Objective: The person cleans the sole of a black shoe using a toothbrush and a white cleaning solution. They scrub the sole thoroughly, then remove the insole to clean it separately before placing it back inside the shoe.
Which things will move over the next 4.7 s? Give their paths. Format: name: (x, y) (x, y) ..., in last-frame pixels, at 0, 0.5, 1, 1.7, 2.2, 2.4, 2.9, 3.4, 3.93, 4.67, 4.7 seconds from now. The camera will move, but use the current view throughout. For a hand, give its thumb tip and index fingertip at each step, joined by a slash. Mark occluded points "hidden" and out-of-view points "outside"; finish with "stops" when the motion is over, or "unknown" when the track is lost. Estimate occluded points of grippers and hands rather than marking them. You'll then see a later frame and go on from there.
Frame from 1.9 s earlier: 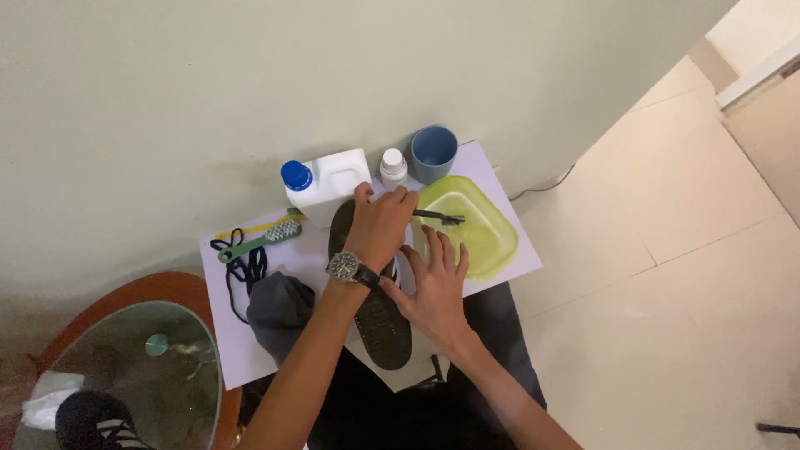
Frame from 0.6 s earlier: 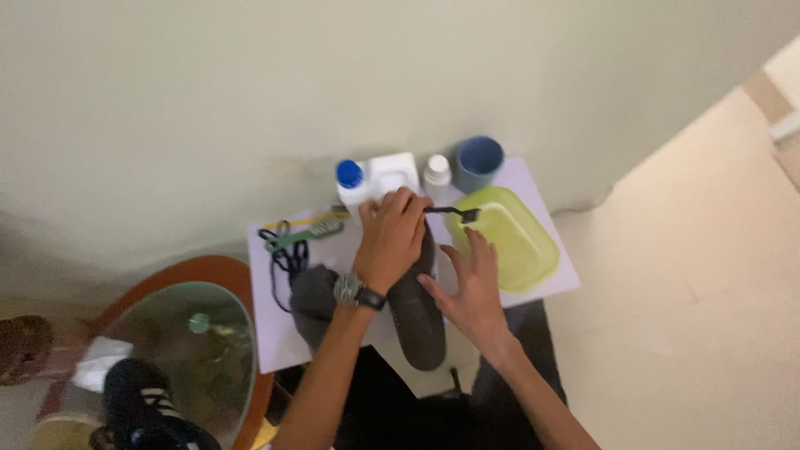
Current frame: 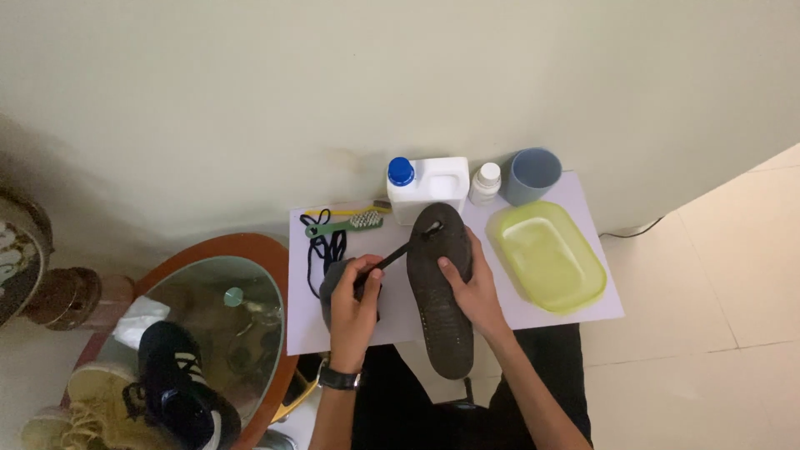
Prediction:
black shoe with dark brown sole: (441, 290) (446, 296) (447, 290) (442, 289) (435, 277) (434, 273) (440, 273) (433, 273) (439, 273) stops
black toothbrush: (396, 254) (412, 260) (421, 258) (399, 263) (388, 228) (400, 228) (396, 232) (405, 230) (428, 252) (441, 254) (440, 253)
left hand: (374, 264)/(381, 256) (401, 264)/(409, 276) (417, 266)/(411, 281) (394, 267)/(394, 269) (372, 225)/(364, 244) (399, 218)/(377, 243) (386, 225)/(375, 240) (401, 226)/(381, 243) (427, 248)/(400, 259) (435, 250)/(405, 255) (439, 254)/(408, 259)
right hand: (447, 255)/(465, 223) (453, 258)/(471, 220) (459, 248)/(475, 210) (450, 248)/(464, 204) (444, 246)/(460, 196) (445, 240)/(460, 193) (450, 243)/(469, 195) (435, 245)/(461, 192) (434, 250)/(467, 188) (437, 255)/(467, 191) (439, 256)/(469, 192)

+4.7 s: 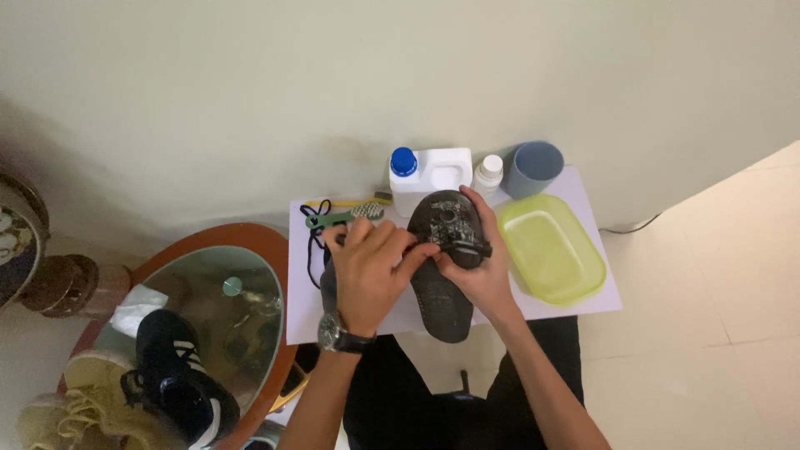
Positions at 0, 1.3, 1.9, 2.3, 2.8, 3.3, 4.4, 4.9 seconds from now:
black shoe with dark brown sole: (444, 269) (442, 291) (443, 303) (449, 293) stops
black toothbrush: (442, 246) (409, 243) (415, 255) (399, 242) (436, 243) (399, 232) (409, 234) (402, 239)
left hand: (442, 247)/(410, 252) (401, 232)/(389, 249) (411, 246)/(398, 262) (391, 234)/(379, 253) (429, 237)/(411, 252) (384, 223)/(375, 243) (401, 227)/(383, 246) (396, 231)/(372, 250)
right hand: (441, 249)/(472, 185) (436, 254)/(461, 204) (444, 255)/(460, 220) (448, 251)/(473, 212) (425, 256)/(445, 209) (444, 253)/(470, 205) (436, 256)/(457, 208) (435, 259)/(455, 211)

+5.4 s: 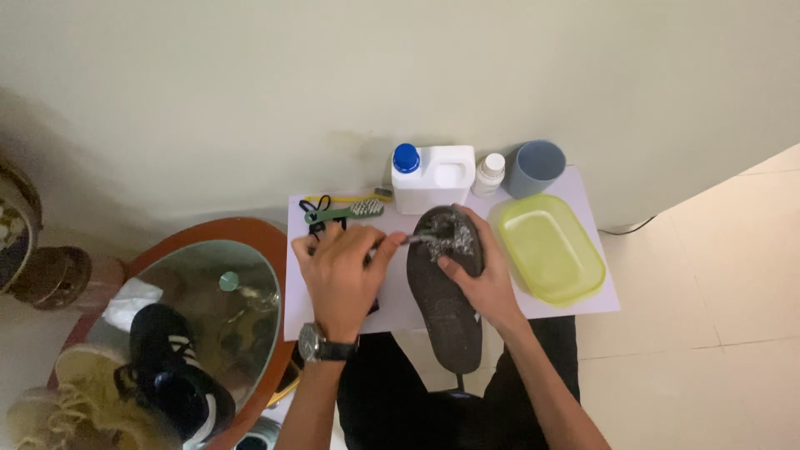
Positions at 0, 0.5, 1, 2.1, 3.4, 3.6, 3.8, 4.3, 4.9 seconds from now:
black shoe with dark brown sole: (445, 290) (441, 248) stops
black toothbrush: (409, 240) (408, 181) (409, 178) (415, 185) (411, 188) (409, 175) (409, 194) (415, 181) (409, 180)
left hand: (406, 233)/(380, 252) (406, 179)/(383, 200) (402, 170)/(376, 216) (412, 181)/(390, 209) (408, 190)/(381, 228) (402, 177)/(380, 218) (406, 200)/(389, 214) (414, 181)/(390, 220) (406, 177)/(381, 219)
right hand: (439, 250)/(460, 204) (440, 193)/(448, 180) (436, 183)/(453, 179) (440, 183)/(457, 176) (443, 179)/(467, 173) (438, 173)/(467, 171) (449, 184)/(456, 171) (441, 172)/(469, 171) (440, 178)/(469, 173)

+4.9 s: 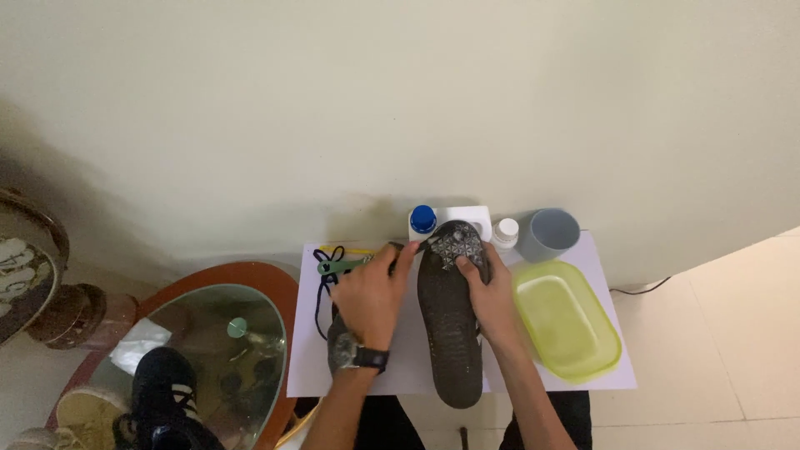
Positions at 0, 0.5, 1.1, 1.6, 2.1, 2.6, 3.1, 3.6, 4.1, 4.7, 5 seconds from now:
black toothbrush: (421, 246) (426, 256) (428, 247) (422, 237) (431, 241) (449, 248) (441, 256) (452, 274) (460, 271) (463, 275) (459, 277)
left hand: (418, 244)/(391, 283) (423, 258)/(396, 298) (426, 248)/(400, 288) (414, 232)/(389, 274) (428, 239)/(400, 280) (443, 247)/(416, 285) (435, 249)/(404, 286) (450, 274)/(410, 303) (461, 269)/(421, 298) (463, 273)/(421, 298) (456, 275)/(416, 302)
right hand: (452, 247)/(480, 239) (447, 247)/(477, 238) (454, 249)/(479, 240) (452, 246)/(480, 238) (449, 248)/(479, 238) (446, 247)/(473, 237) (436, 271)/(454, 244) (441, 270)/(459, 243) stops

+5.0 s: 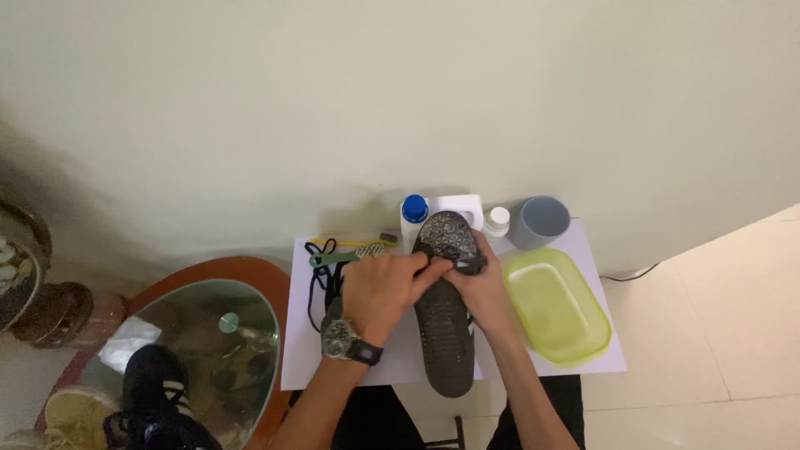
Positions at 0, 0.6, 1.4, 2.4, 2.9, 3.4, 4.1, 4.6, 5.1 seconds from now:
black toothbrush: (451, 264) (433, 263) (396, 272) (388, 284) (377, 282) (375, 287) (381, 300) (380, 291) (383, 286)
left hand: (449, 262)/(409, 290) (433, 263)/(393, 290) (414, 258)/(382, 291) (401, 262)/(374, 298) (392, 260)/(365, 292) (390, 258)/(361, 294) (401, 265)/(371, 300) (402, 253)/(375, 293) (394, 249)/(367, 288)
right hand: (433, 264)/(451, 231) (432, 260)/(450, 229) (454, 254)/(460, 227) (450, 251)/(469, 226) (450, 252)/(466, 225) stops

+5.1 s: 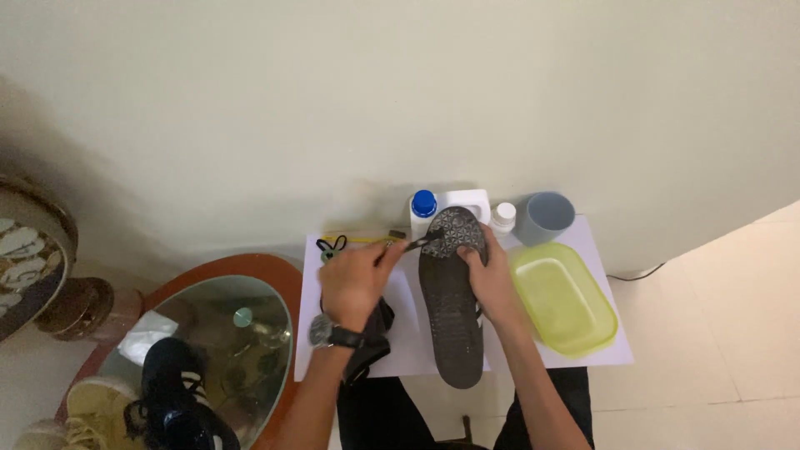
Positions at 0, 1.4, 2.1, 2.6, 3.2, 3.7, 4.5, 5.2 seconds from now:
black shoe with dark brown sole: (452, 297) (460, 301) (556, 353) (556, 356) (462, 317) (450, 300) (458, 319) (451, 314)
black toothbrush: (411, 245) hidden (658, 264) (635, 277) (567, 295) stops
dark gray cloth: (372, 335) (372, 335) (372, 335) (372, 335) (397, 302) (361, 285) (456, 241) (406, 244)
left hand: (405, 241)/(379, 279) (422, 237)/(426, 249) (525, 276)/(525, 270) (534, 281)/(525, 272) (410, 283)/(384, 251) (358, 266)/(339, 241) (486, 233)/(451, 210) (360, 195)/(385, 195)
right hand: (464, 249)/(469, 223) (475, 249)/(479, 221) (616, 312)/(605, 314) (619, 318)/(602, 317) (469, 268)/(484, 237) (461, 251)/(471, 222) (448, 280)/(453, 232) (455, 278)/(458, 240)

